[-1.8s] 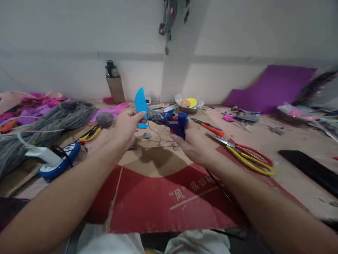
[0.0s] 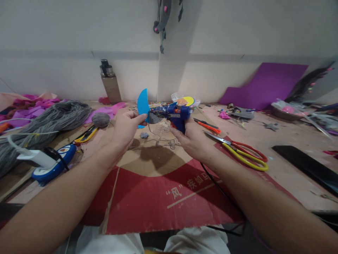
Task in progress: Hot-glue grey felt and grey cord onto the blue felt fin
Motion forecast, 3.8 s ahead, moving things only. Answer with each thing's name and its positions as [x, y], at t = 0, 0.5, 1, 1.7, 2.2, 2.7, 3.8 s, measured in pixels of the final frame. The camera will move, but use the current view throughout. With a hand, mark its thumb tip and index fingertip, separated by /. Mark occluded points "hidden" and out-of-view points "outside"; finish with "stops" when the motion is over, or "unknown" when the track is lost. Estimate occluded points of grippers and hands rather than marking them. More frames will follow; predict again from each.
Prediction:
blue hot glue gun: [176, 114] [178, 112] [176, 114] [171, 119] [173, 118] [177, 114] hidden
right hand: [171, 127]/[170, 116] [173, 125]/[171, 113] [170, 127]/[169, 115] [167, 131]/[163, 119] [169, 130]/[167, 119] [172, 127]/[169, 116] unknown

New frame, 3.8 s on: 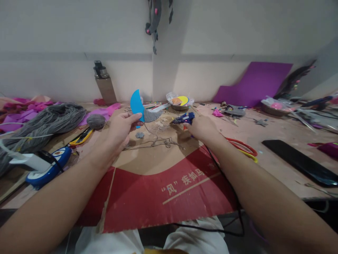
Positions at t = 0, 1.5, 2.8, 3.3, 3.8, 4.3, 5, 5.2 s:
blue felt crescent with grey end: [138, 108] [149, 115] [153, 117] [154, 118] [156, 120] [152, 118] [157, 121] [155, 119]
left hand: [143, 114]/[137, 118] [153, 121]/[147, 127] [157, 130]/[153, 127] [154, 131]/[151, 131] [157, 134]/[158, 128] [155, 130]/[155, 123] [160, 131]/[159, 122] [160, 130]/[158, 122]

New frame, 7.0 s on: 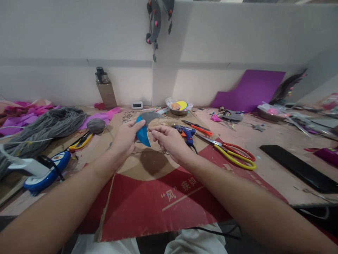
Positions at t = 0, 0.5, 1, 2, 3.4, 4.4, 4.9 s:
blue felt crescent with grey end: [142, 127] [90, 101] [135, 123] [147, 133] [148, 135] [143, 131] [141, 131]
scissors with red and yellow handles: [230, 150] [230, 150] [230, 150] [230, 150] [230, 150] [230, 150] [239, 154]
loose grey cord: [151, 131] [153, 132] [151, 137] [159, 144] hidden [149, 154] [149, 154]
left hand: [146, 120]/[146, 123] [88, 98]/[91, 96] [139, 116]/[141, 120] [152, 123]/[156, 130] [153, 132]/[155, 136] [145, 129]/[149, 129] [143, 128]/[146, 129]
right hand: [151, 132]/[149, 132] [157, 131]/[155, 137] [165, 116]/[164, 116] [157, 125]/[160, 130] [156, 135]/[155, 137] [237, 145]/[237, 147] [237, 154]/[232, 143]

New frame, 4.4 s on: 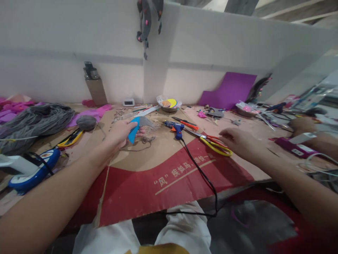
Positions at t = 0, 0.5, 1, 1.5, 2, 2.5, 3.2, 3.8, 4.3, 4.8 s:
scissors with red and yellow handles: [212, 142] [218, 144] [193, 139] [165, 134] [165, 135] [165, 135] [166, 136] [167, 134] [190, 114] [199, 121]
left hand: [138, 125]/[141, 124] [136, 124]/[139, 124] [133, 123]/[136, 124] [135, 125]/[138, 125] [137, 128]/[141, 127] [136, 128]/[140, 128] [136, 129]/[142, 128] [136, 128]/[140, 126] [138, 124]/[142, 128] [145, 123]/[147, 126]
right hand: [218, 136]/[218, 138] [218, 145]/[215, 136] unknown

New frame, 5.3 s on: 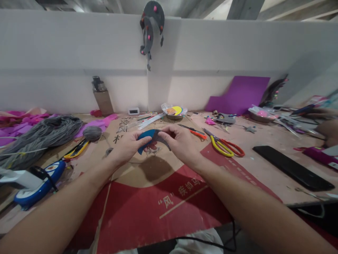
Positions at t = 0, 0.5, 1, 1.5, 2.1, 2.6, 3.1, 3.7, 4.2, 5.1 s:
blue felt crescent with grey end: [148, 136] [143, 134] [87, 118] [142, 134] [128, 125] [132, 130] [132, 130] [133, 132] stops
blue hot glue gun: [174, 133] [174, 133] [174, 133] [174, 133] [174, 133] [181, 138] [180, 131] [171, 121] [161, 132] [159, 134]
loose grey cord: [151, 151] [153, 148] [154, 141] [150, 162] [147, 155] [155, 163] stops
left hand: [153, 137]/[155, 141] [145, 131]/[147, 131] [87, 113]/[96, 109] [148, 131]/[151, 131] [130, 123]/[132, 123] [136, 128]/[137, 129] [135, 131]/[135, 129] [136, 133]/[137, 132] [137, 131]/[139, 133] [138, 131]/[140, 133]
right hand: [160, 133]/[158, 136] [164, 128]/[149, 139] [163, 139]/[157, 145] [150, 145]/[154, 134] [151, 151]/[147, 157] [177, 132]/[183, 137] [181, 138]/[182, 135] [168, 137]/[165, 132] [160, 143]/[156, 131] [160, 145]/[156, 134]

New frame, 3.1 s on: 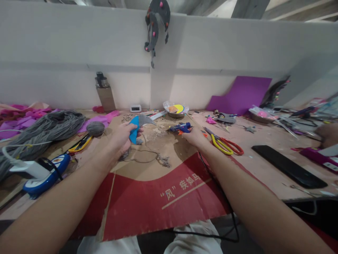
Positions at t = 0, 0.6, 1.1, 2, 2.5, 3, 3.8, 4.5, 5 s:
blue felt crescent with grey end: [135, 126] [137, 128] [137, 127] [137, 128] [139, 129] [141, 130] stops
blue hot glue gun: [182, 128] [174, 118] [164, 128] [162, 130] [164, 129] [165, 127] [168, 125] stops
left hand: [138, 127]/[138, 125] [139, 129]/[140, 127] [140, 127]/[142, 128] [141, 127]/[143, 129] [143, 128]/[144, 131] [144, 129]/[145, 131] stops
right hand: [183, 135]/[184, 132] [171, 133]/[168, 128] [163, 138]/[160, 127] [162, 141]/[159, 130] [164, 140]/[160, 130] [164, 138]/[161, 127] [165, 135]/[163, 125] stops

